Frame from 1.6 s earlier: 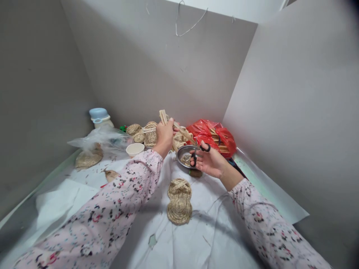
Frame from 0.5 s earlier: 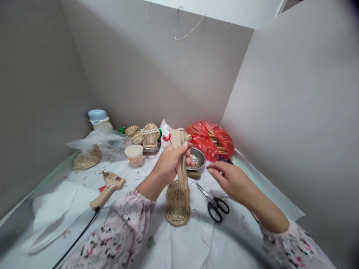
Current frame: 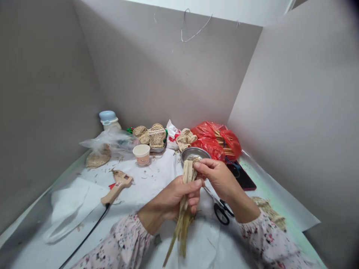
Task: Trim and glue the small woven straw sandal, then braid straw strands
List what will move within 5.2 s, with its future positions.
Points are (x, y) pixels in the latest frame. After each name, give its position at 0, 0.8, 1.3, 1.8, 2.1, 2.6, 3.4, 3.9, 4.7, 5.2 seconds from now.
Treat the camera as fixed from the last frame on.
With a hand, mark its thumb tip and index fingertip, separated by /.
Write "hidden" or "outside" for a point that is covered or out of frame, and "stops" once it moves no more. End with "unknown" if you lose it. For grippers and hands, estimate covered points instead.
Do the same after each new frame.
bundle of straw strands: (185, 202) (182, 215) (183, 225) (178, 231) (176, 236) (173, 233) (173, 241) (167, 235) (172, 242) (173, 233)
left hand: (204, 182)/(201, 187) (191, 179)/(197, 189) (190, 182)/(199, 200) (194, 186)/(195, 203) (193, 188)/(194, 204) (192, 189)/(194, 199) (197, 193)/(192, 203) (193, 193)/(190, 201) (196, 192)/(194, 204) (192, 186)/(191, 196)
right hand: (193, 166)/(194, 173) (190, 174)/(188, 179) (193, 180)/(193, 182) (202, 179)/(192, 178) (193, 184)/(190, 190) (194, 182)/(191, 188) (195, 184)/(199, 199) (194, 184)/(196, 197) (198, 182)/(198, 195) (205, 170)/(206, 167)

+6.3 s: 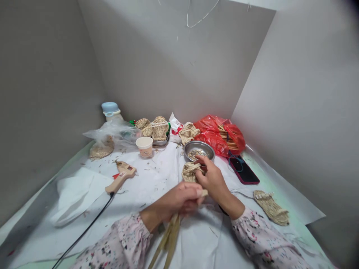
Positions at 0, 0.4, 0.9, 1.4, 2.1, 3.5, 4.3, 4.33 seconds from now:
bundle of straw strands: (174, 226) (172, 239) (173, 218) (176, 216) (177, 216) (179, 216) stops
small woven straw sandal: (190, 174) (174, 171) (180, 166) stops
left hand: (205, 192)/(198, 202) (214, 211)/(208, 221) (195, 179)/(192, 187) (191, 175)/(189, 182) (189, 171)/(190, 179) (189, 169)/(190, 177) (189, 169)/(192, 175) (189, 169)/(192, 175)
right hand: (199, 170)/(194, 156) (181, 161)/(177, 151) (207, 167)/(208, 169) (202, 175)/(202, 178) (200, 179)/(196, 177) (197, 182)/(193, 183) stops

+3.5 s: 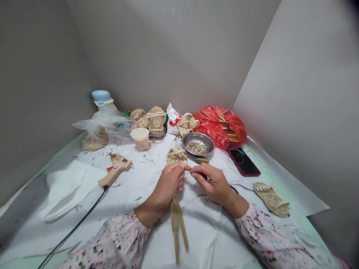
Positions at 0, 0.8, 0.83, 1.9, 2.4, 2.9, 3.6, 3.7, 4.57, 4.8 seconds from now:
left hand: (186, 162)/(188, 170) (187, 162)/(190, 168) (187, 162)/(191, 169) (187, 163)/(192, 167) (187, 163)/(191, 166) (190, 167)/(190, 177) (188, 165)/(187, 177) (189, 165)/(186, 177) (193, 168)/(195, 178) (194, 170)/(195, 180)
right hand: (195, 175)/(191, 176) (195, 174)/(194, 177) (195, 174)/(194, 176) (201, 173)/(202, 175) (202, 161)/(200, 173) (197, 168)/(196, 160) (200, 167)/(197, 156) (192, 174)/(189, 168) (199, 169)/(198, 174) (198, 169)/(199, 174)

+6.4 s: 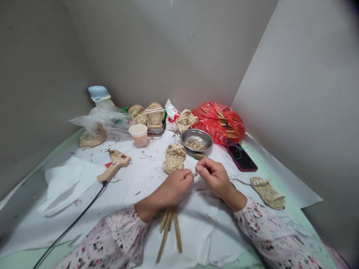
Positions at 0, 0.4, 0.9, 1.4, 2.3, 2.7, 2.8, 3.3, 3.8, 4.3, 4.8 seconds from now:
bundle of straw strands: (171, 214) (172, 213) (171, 212) (175, 208) (175, 209) (175, 206) (175, 206) (176, 205) (179, 208) stops
left hand: (192, 176)/(187, 183) (193, 170)/(187, 180) (192, 176)/(188, 183) (189, 167)/(186, 176) (192, 166)/(193, 174) (185, 162)/(185, 170) (185, 162)/(185, 171) (185, 162)/(185, 171) (190, 164)/(191, 174) stops
right hand: (196, 167)/(199, 174) (194, 164)/(198, 172) (193, 171)/(195, 176) (194, 167)/(196, 174) (196, 163)/(196, 170) (195, 170)/(188, 171) (194, 171)/(188, 173) (184, 181)/(187, 171) (193, 171)/(198, 177) (196, 170)/(193, 174) (195, 164)/(189, 156)

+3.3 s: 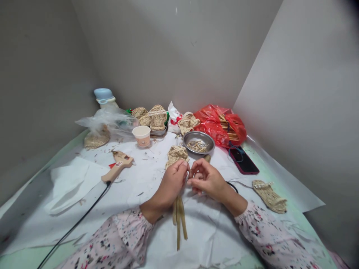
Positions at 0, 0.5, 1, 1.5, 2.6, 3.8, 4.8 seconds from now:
left hand: (188, 164)/(188, 173) (193, 165)/(194, 176) (191, 165)/(192, 176) (192, 166)/(192, 176) (188, 163)/(188, 172) (175, 155)/(178, 163) (192, 167)/(190, 177)
right hand: (187, 183)/(190, 173) (196, 173)/(200, 179) (199, 172)/(196, 176) (197, 166)/(191, 158) (195, 169)/(196, 174) (207, 164)/(201, 161) (195, 167)/(194, 169)

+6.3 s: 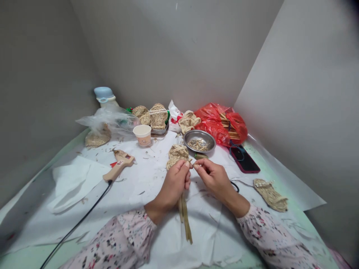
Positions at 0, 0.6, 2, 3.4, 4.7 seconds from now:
bundle of straw strands: (183, 203) (182, 196) (180, 196) (180, 203) (181, 205)
black-handled scissors: (233, 187) (219, 185) (203, 181) (198, 183) (199, 182)
left hand: (191, 163)/(192, 171) (185, 158)/(192, 158) (186, 158)/(191, 163) (192, 166)/(195, 173) (195, 170)/(192, 182)
right hand: (197, 166)/(194, 167) (230, 189)/(224, 186) (214, 181)/(197, 182) (209, 179)/(193, 185) (210, 179)/(196, 183)

